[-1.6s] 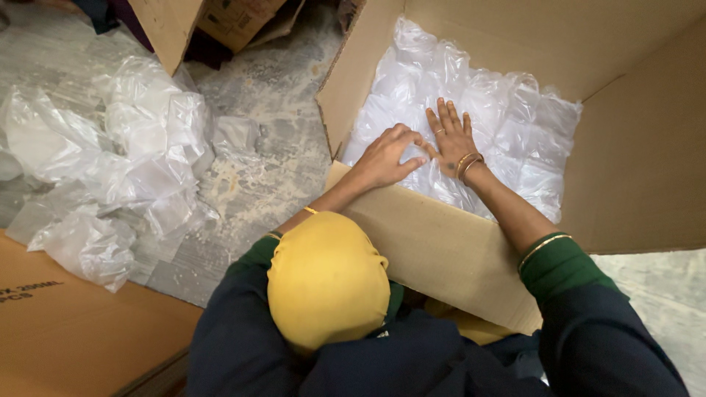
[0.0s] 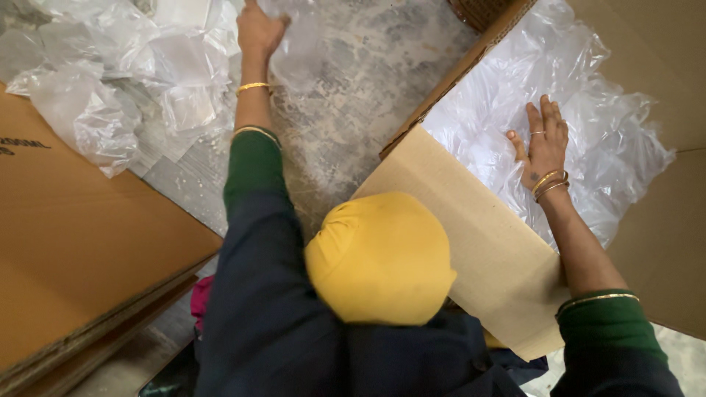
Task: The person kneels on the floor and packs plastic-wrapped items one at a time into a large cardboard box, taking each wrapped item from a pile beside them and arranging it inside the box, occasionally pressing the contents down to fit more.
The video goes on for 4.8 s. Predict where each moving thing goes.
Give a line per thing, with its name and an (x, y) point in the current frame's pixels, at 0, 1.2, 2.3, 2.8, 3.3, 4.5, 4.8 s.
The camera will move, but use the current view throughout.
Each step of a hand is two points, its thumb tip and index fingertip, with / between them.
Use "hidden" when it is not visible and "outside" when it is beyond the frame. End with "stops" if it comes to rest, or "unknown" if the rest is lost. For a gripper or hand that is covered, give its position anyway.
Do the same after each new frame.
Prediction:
plastic-wrapped clear container pack: (296, 50) (610, 200) hidden (614, 97) stops
left hand: (299, 10)/outside (508, 157)/(542, 61) (470, 167)/(489, 129) (477, 160)/(490, 125) stops
right hand: (511, 135)/(530, 106) (578, 200)/outside unknown

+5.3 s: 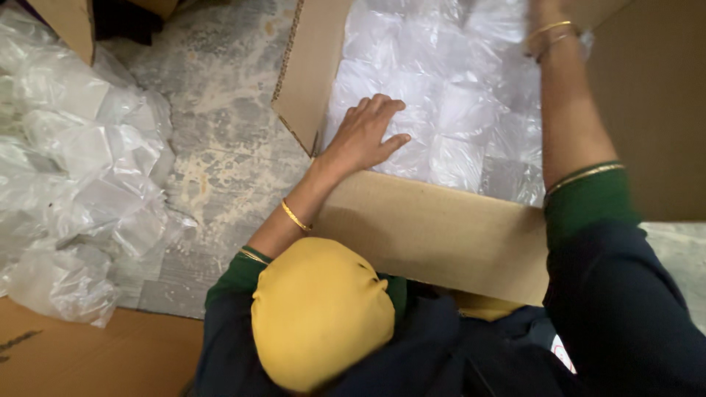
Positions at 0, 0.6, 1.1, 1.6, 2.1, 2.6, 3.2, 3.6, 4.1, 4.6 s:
plastic-wrapped clear container pack: hidden hidden hidden (148, 258) (154, 230) (181, 213) (411, 180) (545, 149) (549, 147) (551, 143)
left hand: (406, 140)/(401, 106) (403, 142)/(398, 109) (403, 135)/(402, 101) (285, 171)/(262, 166) (190, 218)/(126, 211) (212, 206)/(162, 204) (381, 186)/(358, 188) (380, 163)/(367, 143) (377, 159)/(366, 149) (378, 162)/(369, 151)
right hand: outside (402, 34)/outside (389, 103)/(395, 50) (383, 136)/(378, 94) (383, 133)/(379, 92) (383, 132)/(379, 91) (372, 185)/(418, 123) (507, 155)/(521, 131) (493, 153)/(508, 132) (496, 146)/(510, 131)

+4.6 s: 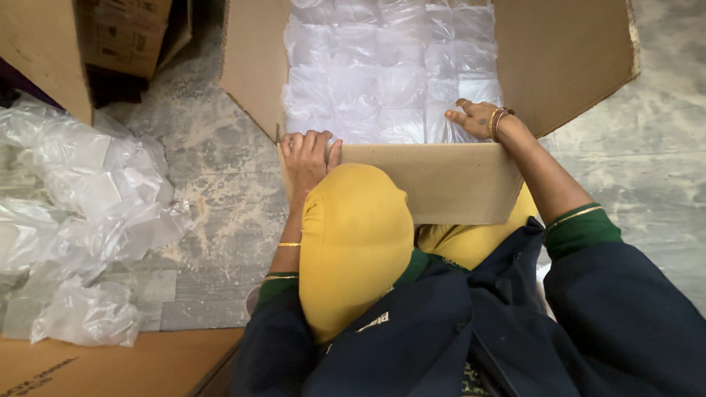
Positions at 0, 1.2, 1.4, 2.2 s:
plastic-wrapped clear container pack: (149, 228) (149, 228) (131, 221) (208, 201)
left hand: (339, 142)/(330, 135) (154, 213)/(100, 226) (139, 192)/(76, 204) (211, 180)/(193, 169)
right hand: (443, 113)/(456, 100) (451, 110)/(467, 98) (452, 109)/(468, 99) (448, 98)/(465, 63)

